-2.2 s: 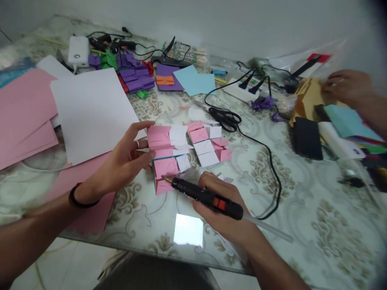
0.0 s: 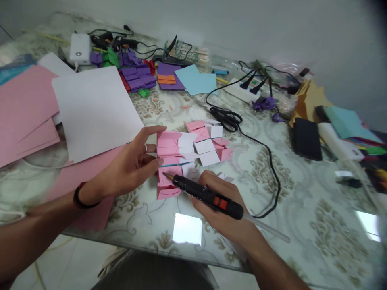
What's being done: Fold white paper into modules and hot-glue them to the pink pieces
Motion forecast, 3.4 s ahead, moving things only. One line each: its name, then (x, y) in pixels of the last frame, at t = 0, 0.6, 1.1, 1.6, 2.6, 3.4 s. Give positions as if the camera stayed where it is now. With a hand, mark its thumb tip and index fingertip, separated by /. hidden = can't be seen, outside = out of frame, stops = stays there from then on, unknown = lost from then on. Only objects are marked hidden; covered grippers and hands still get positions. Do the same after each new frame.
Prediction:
black hot glue gun: (204, 194) (208, 194) (207, 193) (212, 189) (212, 186) (253, 170)
pink and white folded paper assembly with blue strip: (175, 162) (174, 160) (173, 159) (171, 153) (171, 153) (166, 147)
left hand: (165, 164)/(168, 131) (164, 162)/(167, 129) (163, 160)/(166, 129) (161, 155)/(160, 121) (163, 156)/(161, 122) (157, 144)/(152, 116)
right hand: (193, 194)/(205, 201) (190, 191)/(201, 199) (193, 190)/(205, 199) (201, 188)/(213, 197) (194, 184)/(206, 193) (228, 177)/(223, 180)

